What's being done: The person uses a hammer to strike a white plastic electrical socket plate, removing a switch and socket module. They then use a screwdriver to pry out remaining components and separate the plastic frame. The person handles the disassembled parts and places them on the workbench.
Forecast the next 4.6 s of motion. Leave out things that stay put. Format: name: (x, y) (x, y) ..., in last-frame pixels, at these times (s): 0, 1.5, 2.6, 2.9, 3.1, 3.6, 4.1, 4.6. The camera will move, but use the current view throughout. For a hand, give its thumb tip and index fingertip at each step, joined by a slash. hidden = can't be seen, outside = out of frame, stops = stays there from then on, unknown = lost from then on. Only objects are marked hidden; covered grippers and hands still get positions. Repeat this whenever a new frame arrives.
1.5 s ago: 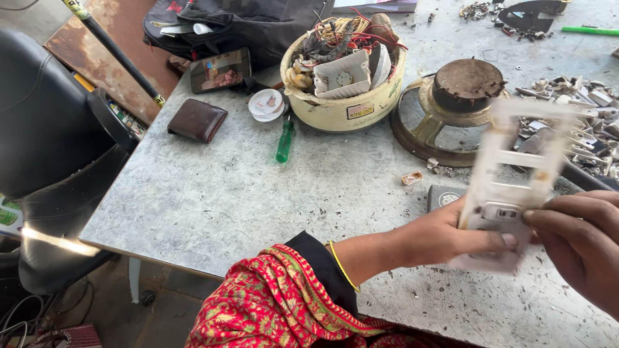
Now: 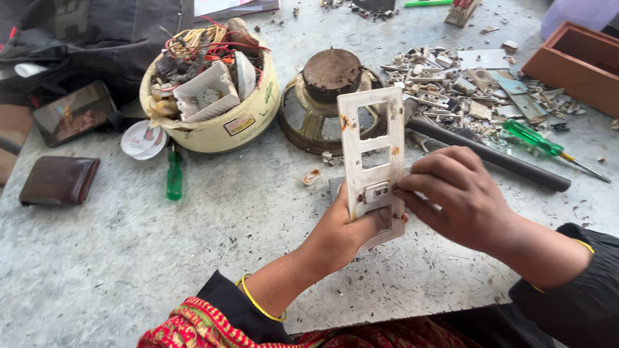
white plastic switch plate: (373, 166) (371, 166) (343, 163) (342, 163) (339, 160) (339, 156) (310, 148) (285, 139)
claw hammer: (474, 149) (474, 149) (447, 135) (457, 132) (462, 132) (465, 105) (482, 103) (482, 103)
dark grey CUMI sharpening stone box: (339, 189) (339, 189) (339, 189) (339, 189) (339, 189) (339, 189) (339, 189) (381, 189)
small white switch module: (377, 192) (375, 192) (348, 174) (348, 174) (345, 172) (345, 170) (316, 158) (293, 148)
left hand: (385, 212)/(386, 177) (383, 213)/(381, 178) (361, 192)/(363, 171) (359, 190)/(360, 168) (357, 188)/(357, 166) (356, 187)/(356, 165) (326, 169)/(326, 150) (302, 158)/(300, 140)
right hand: (399, 199)/(401, 181) (396, 200)/(398, 182) (493, 170)/(489, 159) (496, 152)/(486, 145) (504, 153)/(503, 139) (517, 96)/(521, 87) (495, 279)/(476, 280) (431, 200)/(421, 180)

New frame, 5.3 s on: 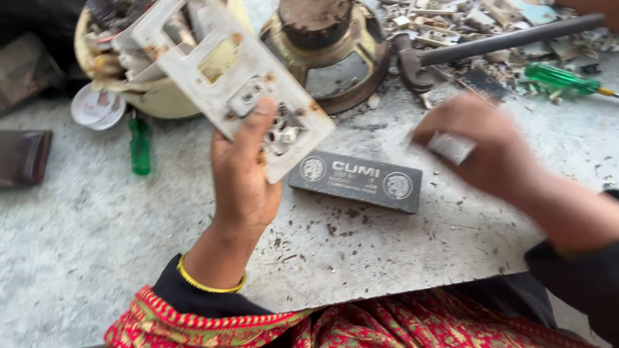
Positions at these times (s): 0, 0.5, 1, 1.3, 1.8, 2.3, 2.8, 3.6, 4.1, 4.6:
white plastic switch plate: (232, 82) (250, 77) (284, 89) (310, 97) (326, 101) (341, 84) (320, 89) (300, 129) (305, 142) (304, 160)
small white switch module: (248, 96) (270, 98) (294, 104) (315, 113) (329, 122) (343, 115) (338, 127) (332, 145) (343, 161) (341, 173)
left hand: (264, 110)/(257, 82) (281, 110)/(285, 83) (293, 110)/(304, 88) (320, 122)/(316, 94) (342, 135)/(319, 93) (315, 117)/(324, 92) (312, 116)/(317, 97) (315, 128)/(323, 114) (322, 143)/(332, 131) (325, 147)/(341, 143)
right hand: (412, 146)/(407, 139) (356, 192)/(349, 188) (342, 38)/(328, 21) (350, 124)/(329, 102) (364, 127)/(343, 98) (369, 121)/(357, 101) (356, 135)/(343, 118) (351, 132)/(343, 110) (368, 134)/(358, 121) (368, 141)/(354, 132)

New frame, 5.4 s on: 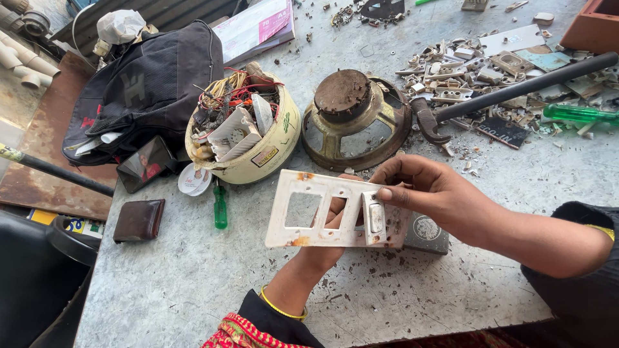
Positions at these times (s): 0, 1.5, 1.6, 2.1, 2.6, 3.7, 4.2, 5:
white plastic switch plate: (336, 210) (360, 201) (361, 200) (360, 202) (338, 210) (343, 192) (377, 208) (382, 212)
small white switch module: (374, 218) (392, 210) (394, 209) (393, 210) (377, 216) (372, 186) (391, 186) (385, 188)
left hand: (360, 203)/(371, 193) (145, 183)/(122, 155) (143, 180)/(120, 151) (141, 186)/(119, 155) (117, 158)/(85, 135) (354, 186)/(353, 184) (363, 190)/(371, 185) (361, 195)/(371, 192)
right hand: (385, 193)/(374, 186) (403, 179)/(394, 177) (406, 180)/(396, 178) (406, 182)/(397, 178) (389, 187)/(381, 186) (373, 212)/(382, 175) (393, 205)/(379, 177) (388, 207)/(379, 179)

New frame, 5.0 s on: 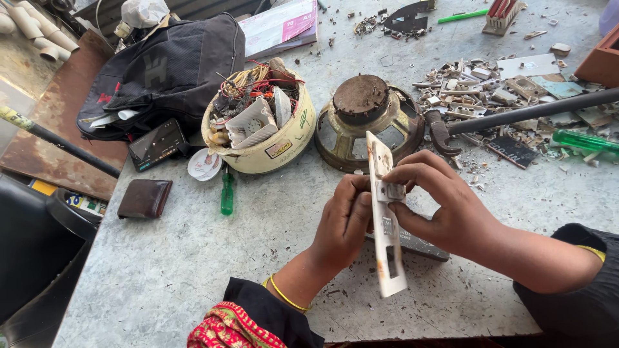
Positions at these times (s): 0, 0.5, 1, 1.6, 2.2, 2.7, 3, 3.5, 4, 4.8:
white plastic switch plate: (386, 215) (380, 213) (377, 213) (377, 214) (379, 216) (378, 219) (391, 215) (420, 182) (419, 167) (394, 189)
left hand: (367, 195)/(376, 193) (363, 191)/(372, 193) (363, 191)/(373, 190) (365, 191)/(371, 187) (362, 188)/(374, 192) (361, 188)/(373, 193) (367, 188)/(363, 167) (365, 187)/(370, 170) (380, 196)/(385, 182) (380, 194)/(386, 190)
right hand: (392, 210)/(387, 181) (392, 212)/(386, 182) (390, 212)/(385, 183) (390, 209)/(385, 181) (389, 211)/(385, 184) (388, 212)/(381, 184) (391, 199)/(385, 177) (425, 147)/(412, 145) (401, 204)/(402, 186) (398, 198)/(398, 186)

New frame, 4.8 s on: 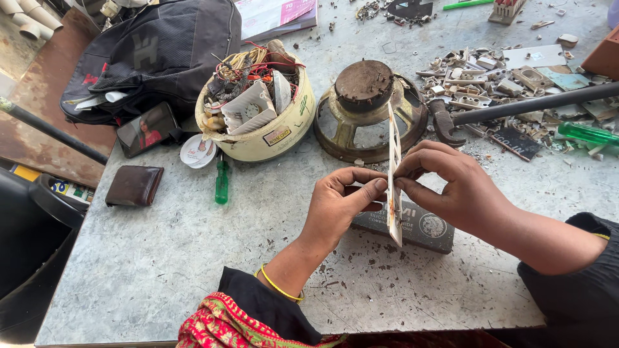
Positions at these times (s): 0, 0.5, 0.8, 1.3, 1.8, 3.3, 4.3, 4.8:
white plastic switch plate: (395, 179) (394, 177) (392, 177) (393, 177) (392, 180) (395, 184) (389, 188) (399, 191)
left hand: (381, 184)/(387, 179) (380, 181)/(385, 180) (380, 180)/(383, 181) (381, 181)/(383, 184) (381, 180)/(381, 186) (382, 184)/(381, 188) (367, 178)/(374, 186) (360, 172)/(360, 169)
right hand: (399, 187)/(399, 176) (399, 188)/(398, 175) (401, 187)/(401, 175) (402, 188)/(402, 175) (400, 192)/(399, 180) (397, 196)/(403, 185) (393, 201)/(377, 180) (417, 174)/(404, 164)

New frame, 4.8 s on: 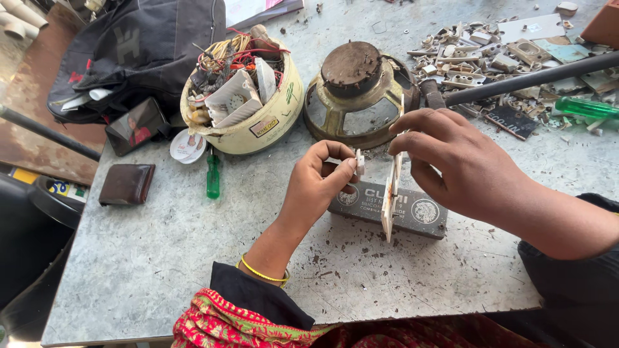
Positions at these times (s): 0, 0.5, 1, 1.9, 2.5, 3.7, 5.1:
white plastic switch plate: (393, 179) (394, 177) (393, 171) (378, 160) (389, 171) (419, 115) (423, 131)
small white switch module: (359, 162) hidden hidden hidden hidden (375, 166) hidden
left hand: (353, 161)/(354, 158) (343, 138)/(347, 133) (338, 60)/(337, 47) (420, 232)/(422, 225) (340, 65)/(341, 34) (381, 171)/(378, 159) (356, 158)/(362, 137)
right hand: (411, 161)/(397, 151) (409, 163)/(395, 147) (406, 161)/(390, 146) (385, 166)/(371, 150) (393, 162)/(383, 145) (445, 114)/(439, 93) (437, 145)/(437, 142)

